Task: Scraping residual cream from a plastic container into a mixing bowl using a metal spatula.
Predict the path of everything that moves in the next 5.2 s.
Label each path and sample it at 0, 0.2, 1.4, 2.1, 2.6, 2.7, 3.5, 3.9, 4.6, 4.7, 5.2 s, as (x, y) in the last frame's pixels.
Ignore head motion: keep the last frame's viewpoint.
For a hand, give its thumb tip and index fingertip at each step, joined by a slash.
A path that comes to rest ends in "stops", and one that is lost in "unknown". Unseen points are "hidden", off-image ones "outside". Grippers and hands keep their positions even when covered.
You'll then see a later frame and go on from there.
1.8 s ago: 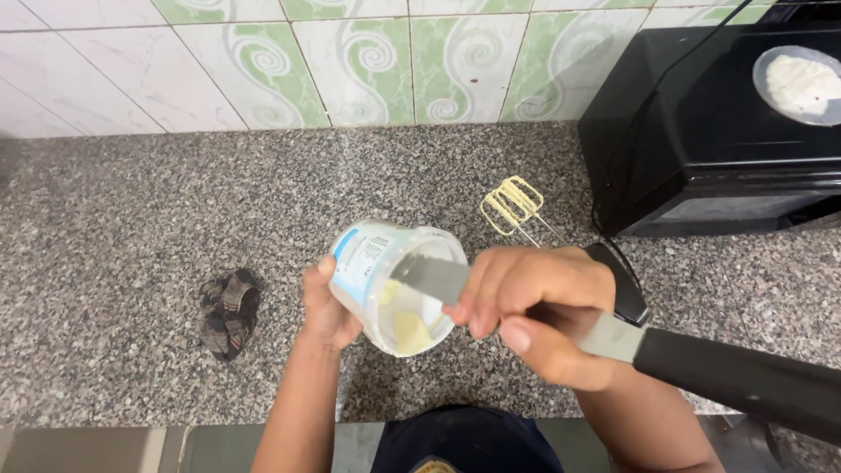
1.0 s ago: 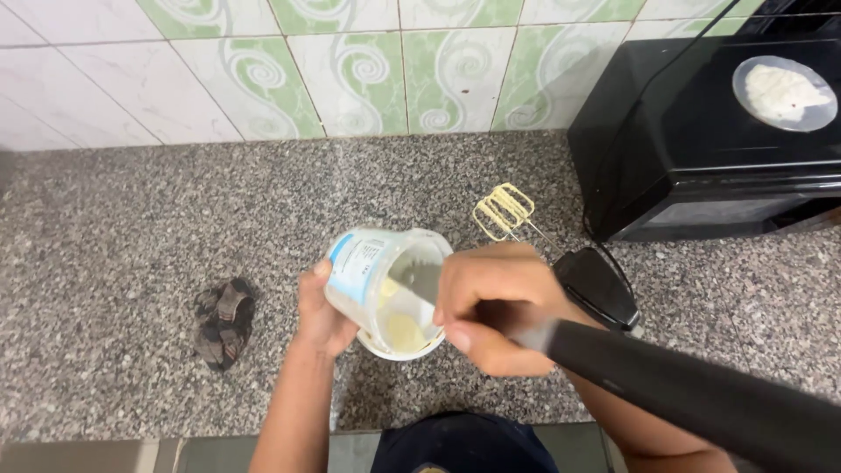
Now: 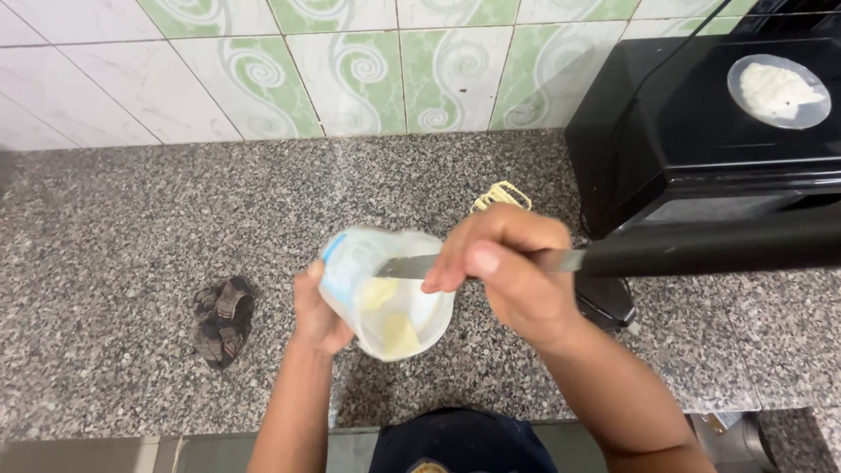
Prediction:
clear plastic tub with blue label: (380, 289) (373, 290) (381, 288) (371, 286) (375, 277) (378, 272) (373, 274) (369, 264) (374, 243) (369, 244) (360, 237)
long metal spatula with black handle: (539, 261) (540, 262) (501, 266) (515, 295) (519, 312) (464, 301) (449, 269) (501, 255) (566, 305) (584, 284) (548, 278)
left hand: (313, 264)/(371, 238) (309, 266)/(368, 237) (314, 269)/(371, 236) (307, 265)/(363, 233) (309, 255)/(359, 225) (313, 251)/(363, 228) (318, 241)/(367, 229) (302, 244)/(353, 218) (308, 243)/(353, 187) (302, 247)/(347, 183) (280, 256)/(327, 158)
right hand: (476, 253)/(465, 272) (465, 254)/(454, 272) (437, 271)/(434, 284) (430, 296)/(435, 301) (430, 318)/(449, 316) (416, 324)/(435, 315) (402, 303)/(425, 290) (431, 281)/(433, 280) (514, 278)/(501, 267) (535, 262)/(521, 253) (557, 269)/(533, 261)

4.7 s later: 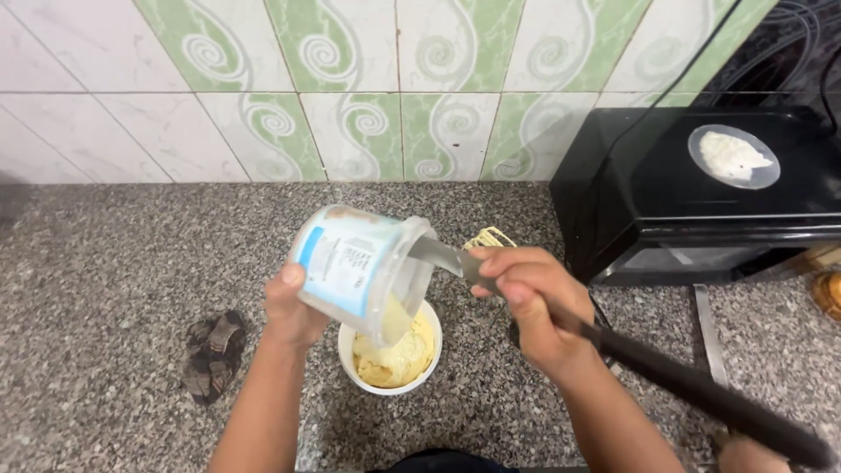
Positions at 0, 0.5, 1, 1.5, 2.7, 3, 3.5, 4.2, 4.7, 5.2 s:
clear plastic tub with blue label: (361, 272) (354, 263) (312, 231) (306, 251) (325, 254) (357, 276) (334, 272) (342, 267) (350, 281) (353, 289)
long metal spatula with black handle: (552, 311) (524, 311) (485, 323) (517, 369) (442, 384) (445, 379) (507, 328) (499, 351) (478, 334) (501, 337)
left hand: (301, 269)/(345, 217) (282, 273)/(330, 192) (250, 244)/(282, 176) (244, 257)/(274, 211) (267, 255)/(290, 234) (293, 274)/(311, 248) (272, 276)/(307, 228) (278, 278)/(307, 226) (272, 268)/(333, 242) (286, 290)/(336, 230)
right hand: (510, 290)/(497, 283) (532, 302)/(511, 296) (522, 308)/(502, 315) (542, 366)/(520, 358) (470, 440)/(448, 402) (458, 411)/(438, 385) (530, 333)/(516, 321) (526, 335)/(509, 341) (462, 338)/(458, 331) (481, 319)/(473, 314)

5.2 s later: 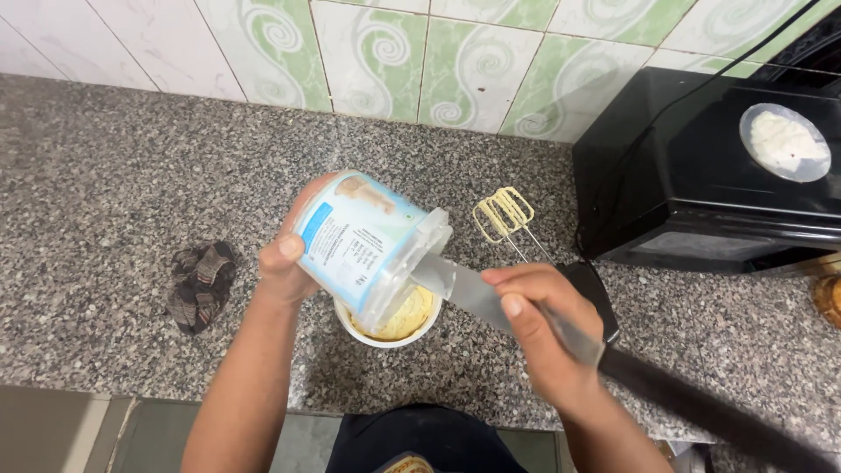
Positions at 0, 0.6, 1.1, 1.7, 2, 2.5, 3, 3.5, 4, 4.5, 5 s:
clear plastic tub with blue label: (369, 247) (328, 222) (307, 167) (316, 168) (360, 210) (360, 226) (371, 216) (350, 207) (361, 211) (354, 201) (347, 193)
long metal spatula with black handle: (532, 322) (503, 300) (485, 359) (455, 362) (456, 347) (552, 317) (519, 336) (557, 331) (554, 338) (575, 349) (567, 315)
left hand: (297, 242)/(353, 176) (239, 217)/(307, 169) (213, 177)/(277, 132) (226, 179)/(289, 138) (268, 209)/(323, 165) (275, 223)/(336, 184) (297, 216)/(332, 156) (268, 205)/(328, 164) (277, 207)/(333, 164) (284, 200)/(330, 161) (266, 196)/(324, 162)
right hand: (512, 300)/(504, 293) (552, 308)/(540, 292) (514, 421)/(512, 412) (464, 438)/(471, 432) (453, 421)/(459, 402) (576, 340)/(564, 319) (547, 335)/(532, 324) (606, 340)/(590, 327) (574, 333)/(567, 317) (604, 347)/(590, 336) (615, 314)/(600, 300)

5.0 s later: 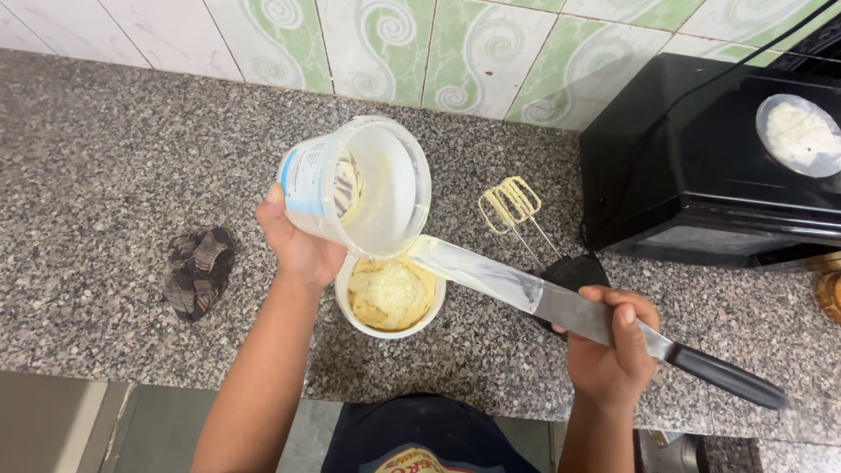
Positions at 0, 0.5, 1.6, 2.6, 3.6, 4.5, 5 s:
clear plastic tub with blue label: (355, 185) (361, 188) (356, 184) (365, 186) (330, 190) (356, 203) (375, 224)
long metal spatula with black handle: (578, 314) (559, 307) (552, 312) (472, 343) (544, 321) (524, 324) (546, 308)
left hand: (272, 188)/(330, 153) (277, 189)/(333, 153) (274, 194)/(323, 145) (296, 187)/(345, 161) (245, 211)/(297, 154) (281, 210)/(328, 142) (300, 216)/(360, 179)
right hand: (628, 314)/(613, 299) (603, 298)/(588, 290) (600, 307)/(585, 299) (469, 415)/(471, 389) (587, 319)/(569, 316) (570, 318)/(550, 315) (542, 321)/(541, 299)

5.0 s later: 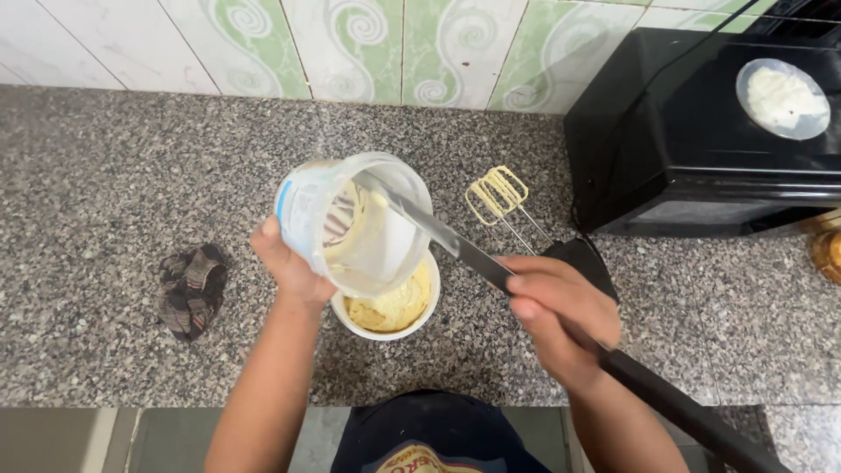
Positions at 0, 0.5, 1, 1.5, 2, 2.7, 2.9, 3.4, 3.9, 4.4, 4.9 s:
clear plastic tub with blue label: (352, 222) (365, 261) (377, 264) (367, 260) (367, 249) stops
long metal spatula with black handle: (526, 294) (542, 261) (575, 329) (529, 312) (551, 299) (531, 313) (501, 318) (526, 301) (532, 300) (521, 299) (497, 300)
left hand: (272, 221)/(334, 178) (284, 245)/(342, 200) (303, 228)/(369, 203) (297, 221)/(366, 202) (290, 215)/(359, 194) (283, 211)/(346, 188) (280, 215)/(346, 189) (288, 220)/(354, 194) (279, 217)/(345, 192) (280, 217)/(344, 190) (289, 220)/(351, 194)
right hand: (522, 308)/(520, 286) (530, 242)/(516, 230) (513, 368)/(500, 337) (485, 342)/(467, 329) (479, 319)/(482, 291) (462, 315)/(466, 299) (453, 336)/(451, 319) (456, 315)/(457, 297) stops

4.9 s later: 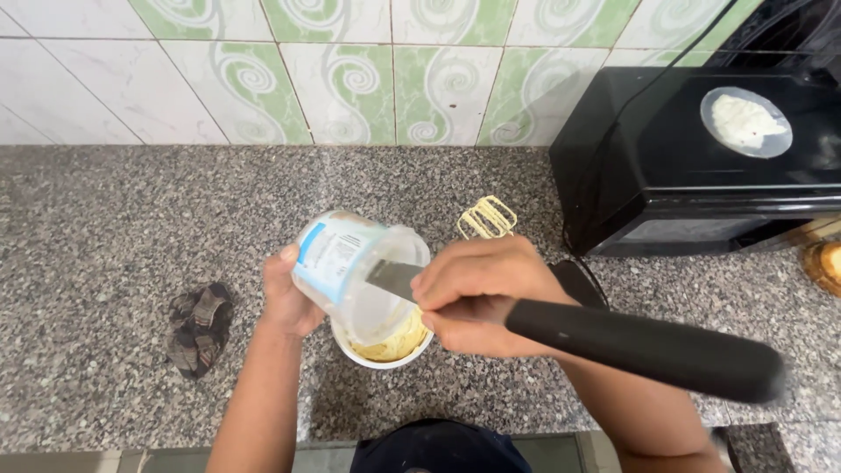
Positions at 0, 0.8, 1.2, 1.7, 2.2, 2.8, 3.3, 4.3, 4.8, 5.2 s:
clear plastic tub with blue label: (357, 273) (351, 267) (343, 271) (323, 264) (289, 262) (287, 267) (287, 266) (298, 268) (303, 268) (340, 269)
long metal spatula with black handle: (473, 304) (495, 317) (516, 288) (476, 305) (533, 329) (483, 351) (532, 374) (498, 348) (554, 378) (550, 365)
left hand: (289, 249)/(346, 224) (275, 249)/(329, 217) (272, 268)/(321, 210) (245, 260)/(302, 214) (215, 269)/(259, 226) (214, 274)/(259, 234) (214, 272)/(262, 234) (225, 270)/(268, 233) (225, 268)/(277, 226) (258, 256)/(320, 224)
right hand: (433, 321)/(433, 303) (459, 294)/(456, 281) (477, 274)/(474, 265) (501, 292)/(484, 287) (591, 328)/(560, 315) (505, 366)/(510, 348) (554, 388)/(558, 380) (532, 351)/(519, 351) (595, 383)/(584, 372) (593, 379)/(615, 339)

